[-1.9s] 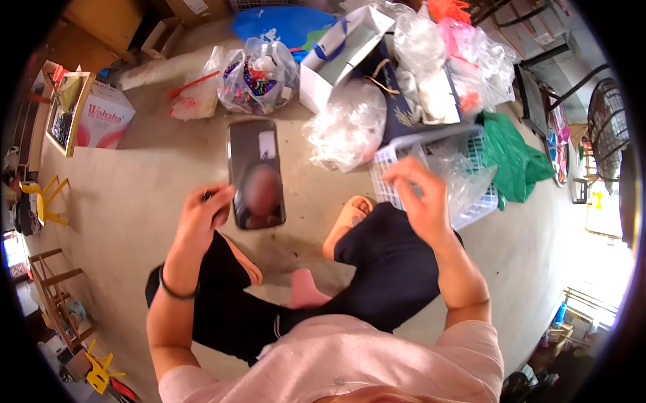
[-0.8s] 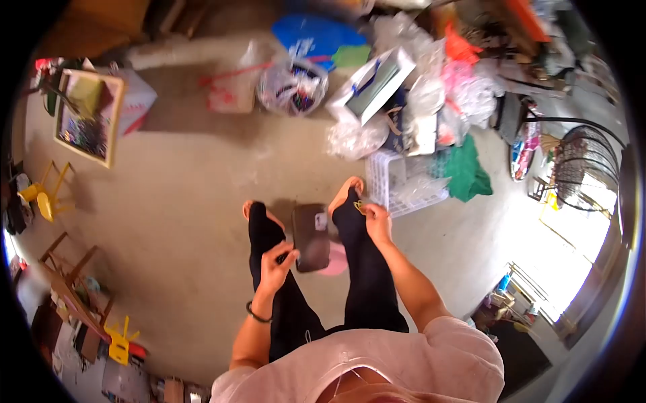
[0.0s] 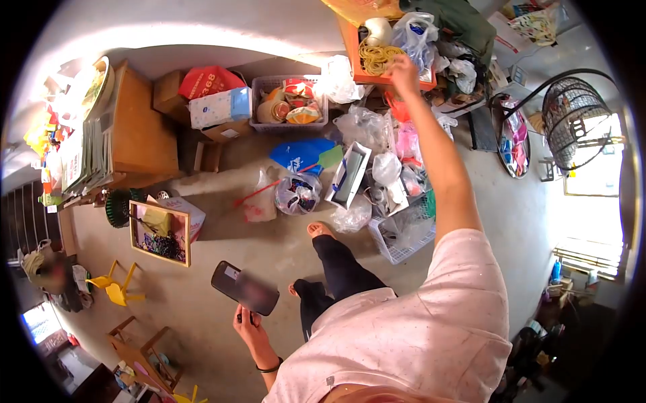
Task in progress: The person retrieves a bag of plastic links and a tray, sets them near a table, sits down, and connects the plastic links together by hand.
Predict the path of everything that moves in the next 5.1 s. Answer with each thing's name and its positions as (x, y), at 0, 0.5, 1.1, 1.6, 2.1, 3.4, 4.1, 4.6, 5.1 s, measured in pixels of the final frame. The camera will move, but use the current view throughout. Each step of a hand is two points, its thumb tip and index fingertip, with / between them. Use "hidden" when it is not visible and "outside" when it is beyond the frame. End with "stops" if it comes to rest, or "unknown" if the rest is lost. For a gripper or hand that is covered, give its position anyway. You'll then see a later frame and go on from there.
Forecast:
black smartphone: (245, 288) (222, 332) (214, 371) (234, 326) (244, 302) (239, 287) (218, 336) outside outside
small bunch of black links: (245, 318) (236, 355) (226, 386) (247, 351) (257, 331) (249, 318) (232, 358) outside outside
clear plastic bag of blue links: (415, 38) (415, 38) (415, 38) (415, 38) (413, 34) (463, 42) (264, 238) (232, 263) (216, 265)
left hand: (243, 304)/(249, 304) (227, 346)/(234, 348) (220, 378)/(226, 383) (238, 343)/(248, 349) (242, 320)/(254, 325) (240, 308)/(247, 314) (223, 352)/(230, 353) outside outside
right hand: (394, 66)/(392, 58) (309, 212)/(308, 206) (325, 267)/(324, 257) (413, 45)/(412, 45) (429, 9)/(426, 8) outside (242, 265)/(248, 262) (197, 283)/(203, 284) (178, 283)/(183, 286)

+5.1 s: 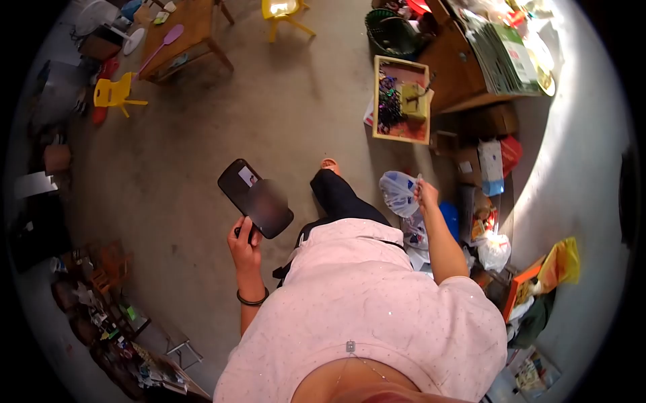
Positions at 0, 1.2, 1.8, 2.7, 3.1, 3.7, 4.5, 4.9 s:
black smartphone: (255, 198) (108, 95) (110, 62) (147, 36) (157, 27) stops
small bunch of black links: (243, 234) (101, 113) (102, 73) (140, 40) (150, 31) (152, 35) (177, 38) (230, 38)
clear plastic bag of blue links: (400, 192) (240, 63) (167, 49) (171, 15) (171, 16) (176, 19) stops
left hand: (247, 217)/(250, 220) (104, 104)/(107, 104) (106, 67)/(107, 69) (143, 39)/(143, 40) (152, 29)/(153, 30) (151, 33)/(154, 31) (178, 32)/(180, 36) (216, 14)/(232, 20)
right hand: (421, 176)/(417, 181) (220, 36)/(221, 39) (150, 26)/(150, 29) (154, 2)/(154, 4) (156, 2)/(157, 4) (159, 9)/(161, 10) (188, 35)/(184, 34) (242, 40)/(238, 32)

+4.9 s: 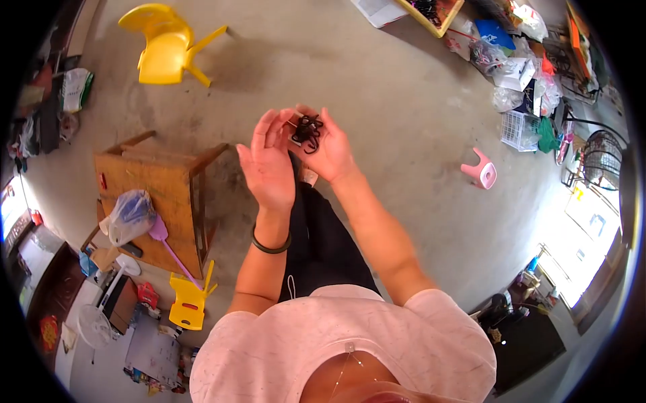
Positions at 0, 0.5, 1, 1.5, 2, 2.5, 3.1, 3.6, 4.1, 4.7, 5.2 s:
small bunch of black links: (307, 132) (428, 21) hidden hidden hidden hidden hidden hidden hidden hidden hidden
wooden tray with hand press and links: (432, 12) (432, 12) (432, 12) outside (326, 60) (212, 319) (172, 290) (171, 260) (180, 241) stops
left hand: (236, 147)/(274, 112) (341, 4)/(348, 12) outside outside (287, 113)/(292, 122) (226, 320)/(236, 313) (174, 300)/(185, 296) (156, 273)/(166, 271) (165, 282)/(167, 280) (137, 278)/(141, 278) (126, 263)/(129, 262)
right hand: (326, 108)/(302, 108) (438, 16)/(428, 13) (462, 13)/(458, 20) (463, 8)/(456, 16) (443, 34)/(431, 40) (244, 209)/(254, 198) (191, 231)/(208, 223) (201, 230)/(211, 221) (222, 231)/(235, 224) (196, 312)/(199, 311) (168, 288)/(169, 284)

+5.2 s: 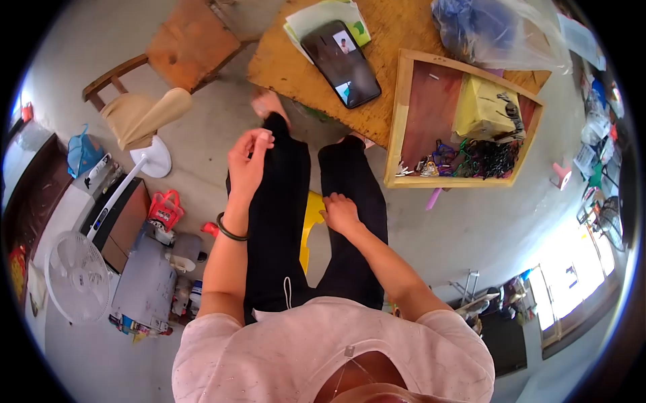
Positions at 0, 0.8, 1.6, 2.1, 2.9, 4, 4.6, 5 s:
black smartphone: (340, 63) (340, 63) (340, 63) (342, 53) (323, 26) outside (335, 2) (334, 9)
yellow plastic chair: (312, 217) (293, 208) hidden hidden (273, 156) stops
green and white tissue pack: (328, 24) (328, 24) (328, 24) (331, 21) (302, 22) (297, 27) (295, 29) (303, 27)
left hand: (263, 134)/(269, 133) (194, 32)/(204, 32) (218, 62)/(217, 49) (309, 76)/(282, 39) (282, 58)/(275, 17) (280, 60)/(274, 24) stops
right hand: (324, 211)/(326, 201) (293, 186)/(297, 185) (295, 132)/(316, 115) (334, 105)/(366, 87) (301, 90)/(338, 80) (299, 57)/(347, 52) (292, 75)/(356, 67) (290, 72)/(347, 59)

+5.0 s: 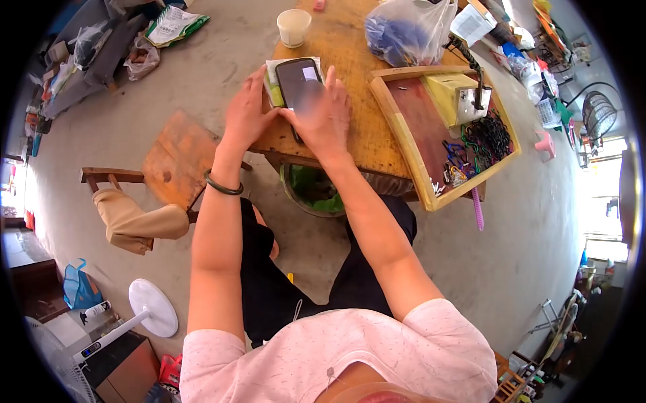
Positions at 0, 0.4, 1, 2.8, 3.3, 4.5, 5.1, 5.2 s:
black smartphone: (302, 93) (302, 94) (299, 93) (304, 129) stops
clear plastic bag of blue links: (408, 32) (408, 32) (408, 32) (436, 63) (345, 304) (289, 243) stops
green and white tissue pack: (285, 81) (284, 80) (287, 74) (270, 86) hidden hidden hidden hidden
left hand: (276, 109)/(264, 67) (276, 108)/(264, 66) (269, 103)/(259, 67) (250, 103)/(249, 100) (243, 232)/(245, 228) (267, 247)/(271, 249) stops
right hand: (285, 114)/(327, 71) (291, 134)/(321, 85) (290, 126)/(328, 83) unknown

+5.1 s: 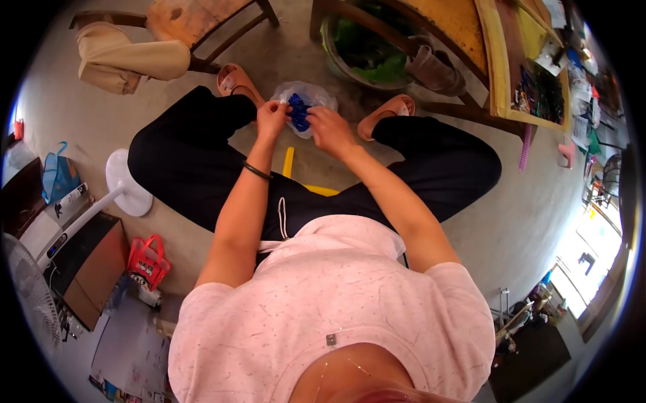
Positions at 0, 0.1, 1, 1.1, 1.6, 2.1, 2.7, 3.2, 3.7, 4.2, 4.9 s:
clear plastic bag of blue links: (304, 108) (303, 104) (310, 105) (311, 104) (308, 109) (298, 114) (299, 110) (295, 114) (299, 111) (297, 115) (244, 151)
bunch of blue links: (299, 112) (299, 112) (304, 112) (301, 112) (307, 109) (314, 114) (307, 116) (312, 127) (301, 115) (320, 131) (345, 75)
left hand: (284, 102)/(287, 105) (281, 98)/(284, 102) (286, 94)/(290, 96) (282, 94)/(286, 96) (284, 95)/(284, 95) (298, 110)/(303, 113) (286, 110)/(274, 105) (276, 100)/(287, 105) (269, 98)/(278, 103) (270, 97)/(284, 101) (268, 89)/(297, 66)
right hand: (315, 128)/(310, 119) (308, 128)/(302, 122) (307, 122)/(306, 101) (308, 124)/(307, 103) (312, 117)/(313, 99) (312, 118)/(314, 105) (315, 116)/(313, 104) (330, 125)/(315, 109) (309, 113)/(308, 101) (333, 130)/(317, 102) (391, 112)/(358, 49)

